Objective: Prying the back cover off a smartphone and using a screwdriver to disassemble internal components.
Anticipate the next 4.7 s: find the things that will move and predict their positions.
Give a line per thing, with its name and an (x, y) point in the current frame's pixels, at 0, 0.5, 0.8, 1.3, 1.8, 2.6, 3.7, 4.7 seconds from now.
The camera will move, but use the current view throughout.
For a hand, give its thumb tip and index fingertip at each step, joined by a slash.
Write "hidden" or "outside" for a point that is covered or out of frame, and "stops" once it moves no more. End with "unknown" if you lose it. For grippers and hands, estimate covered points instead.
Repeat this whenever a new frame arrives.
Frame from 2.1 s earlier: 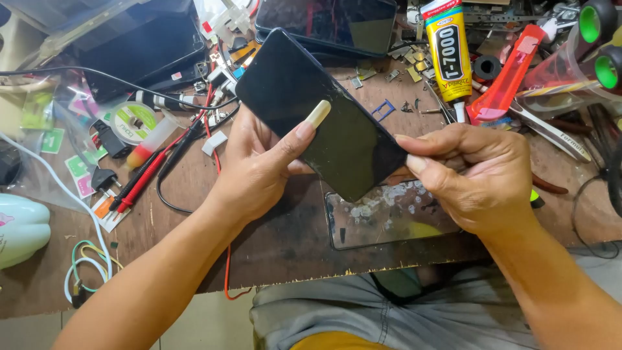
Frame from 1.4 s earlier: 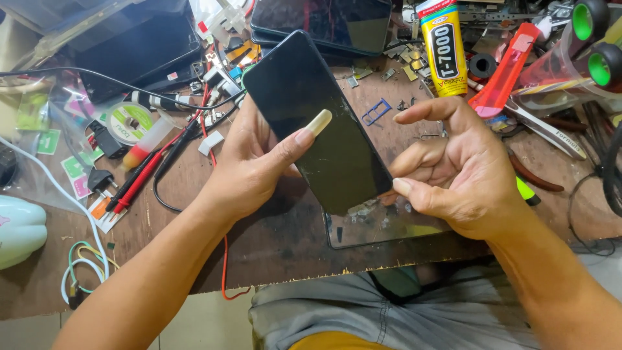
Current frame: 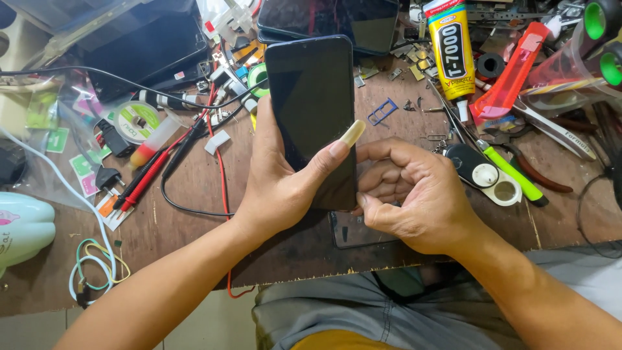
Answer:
black smartphone: (313, 122) (324, 131) (325, 133) (332, 137) (337, 141) (341, 143) (349, 152) (355, 158)
left hand: (339, 139)/(303, 82) (344, 144)/(318, 93) (336, 136)/(319, 96) (341, 139)/(327, 103) (343, 144)/(331, 101) (346, 148)/(331, 95) (356, 159)/(344, 106) (361, 167)/(353, 113)
right hand: (363, 201)/(350, 162) (362, 208)/(358, 170) (363, 201)/(359, 157) (369, 197)/(365, 167) (363, 191)/(368, 129) (366, 175)/(373, 120) (385, 147)/(393, 86) (403, 122)/(406, 97)

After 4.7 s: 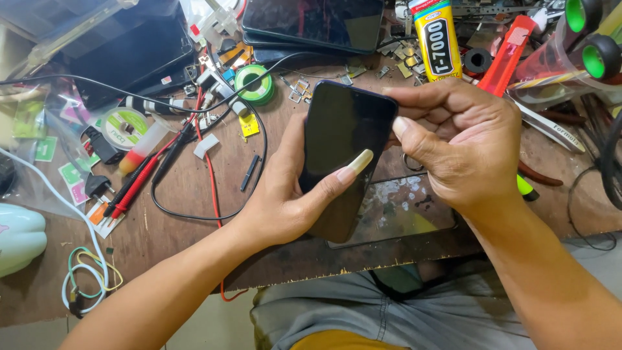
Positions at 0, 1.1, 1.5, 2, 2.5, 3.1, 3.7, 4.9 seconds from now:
black smartphone: (344, 157) (345, 166) (343, 175) (335, 173) (322, 139) (321, 153) (325, 161) (331, 179)
left hand: (349, 167)/(340, 113) (350, 181)/(341, 136) (346, 193)/(332, 150) (342, 200)/(342, 125) (312, 181)/(318, 85) (303, 179)/(332, 104) (301, 184)/(339, 113) (308, 158)/(353, 141)
right hand: (391, 120)/(393, 94) (411, 126)/(406, 108) (412, 144)/(411, 128) (401, 151)/(400, 133) (398, 144)/(406, 106) (391, 170)/(379, 110) (400, 163)/(382, 124) (403, 172)/(388, 155)

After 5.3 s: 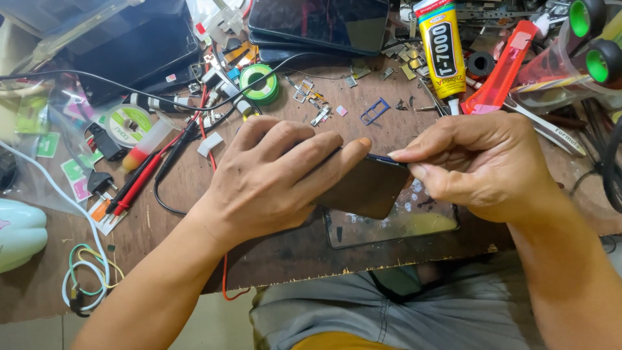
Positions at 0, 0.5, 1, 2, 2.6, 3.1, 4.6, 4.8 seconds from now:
black smartphone: (340, 180) (296, 137) (300, 143) (291, 127) (291, 136) (258, 127) (283, 141) (306, 146)
blue phone back cover: hidden (307, 130) (308, 135) (359, 79) (404, 63) (426, 46) (319, 16) (319, 16)
left hand: (318, 160)/(362, 141) (336, 137)/(345, 95) (337, 141)/(353, 112) (209, 96)/(320, 74) (200, 97)/(330, 85) (168, 108)/(285, 73) (208, 110)/(324, 92) (233, 115)/(337, 95)
right hand: (411, 168)/(402, 153) (374, 170)/(377, 134) (327, 222)/(345, 141) (414, 131)/(410, 114) (462, 91)/(464, 79) (488, 74)/(490, 55) (380, 96)/(370, 74) (358, 140)/(358, 118)

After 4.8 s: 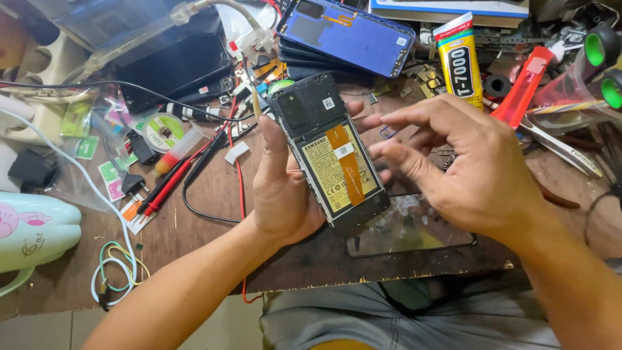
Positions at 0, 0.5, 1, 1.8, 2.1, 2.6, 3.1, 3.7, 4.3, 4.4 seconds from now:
black smartphone: (328, 154) (349, 193) (363, 154) (353, 144) (353, 150) (357, 172) (357, 175) stops
neon green screwdriver: (504, 170) (504, 170) (504, 170) (504, 170) (504, 170) (506, 162) (485, 142) (493, 97) (480, 93) (469, 96)
left hand: (264, 123)/(359, 107) (290, 131)/(411, 190) (359, 196)/(355, 124) (352, 180)/(360, 121) (358, 192)/(349, 115) (368, 210)/(368, 138) (372, 211)/(367, 142) (370, 222)/(367, 146) (368, 220)/(360, 157) (366, 220)/(358, 158)
right hand: (379, 149)/(379, 129) (399, 135)/(380, 103) (423, 142)/(420, 95) (482, 122)/(472, 107) (483, 141)/(492, 132) (506, 173)/(504, 149) (477, 159)/(456, 129) (445, 131)/(445, 100) (415, 129)/(485, 76) (417, 131)/(484, 75)

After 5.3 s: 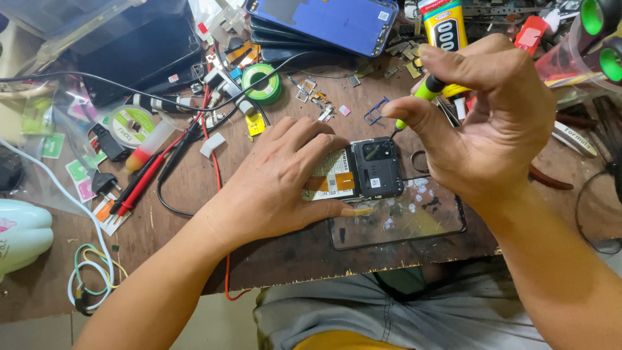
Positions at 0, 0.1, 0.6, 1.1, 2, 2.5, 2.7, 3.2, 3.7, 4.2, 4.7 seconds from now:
neon green screwdriver: (420, 99) (410, 101) (432, 89) (434, 86) (430, 89) (426, 99) (430, 91) (428, 94) (433, 89) (427, 88) (429, 85)
right hand: (388, 110)/(441, 66) (388, 94)/(415, 63) (449, 62)/(434, 39) (401, 81)/(440, 45) (450, 67)/(433, 34) (419, 92)/(423, 64) (450, 75)/(429, 42) (437, 81)/(430, 43) (431, 92)/(430, 47) (439, 68)/(434, 28) (419, 90)/(430, 39)

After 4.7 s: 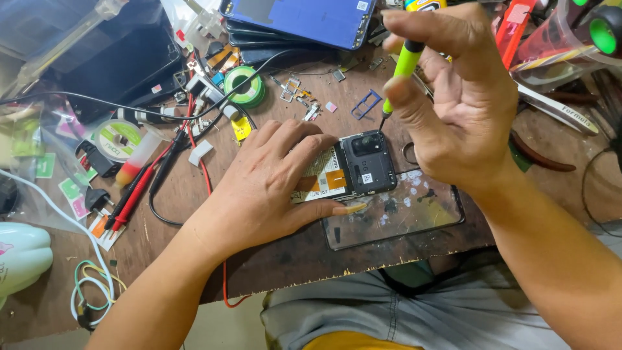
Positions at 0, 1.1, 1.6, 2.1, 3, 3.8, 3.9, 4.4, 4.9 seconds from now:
neon green screwdriver: (400, 78) (436, 48) (390, 75) (387, 80) (405, 83) (398, 89) (391, 97) (377, 89) (378, 88)
left hand: (348, 211)/(334, 144) (346, 218)/(331, 147) (343, 212)/(306, 157) (341, 213)/(310, 161) (345, 212)/(312, 163) (347, 210)/(303, 170) stops
right hand: (394, 83)/(400, 29) (421, 36)/(473, 16) (368, 73)/(416, 39) (366, 80)/(406, 46) (385, 84)/(449, 36) (379, 97)/(441, 51) (372, 110)/(427, 57) (362, 86)/(400, 52) (375, 113)/(400, 48)

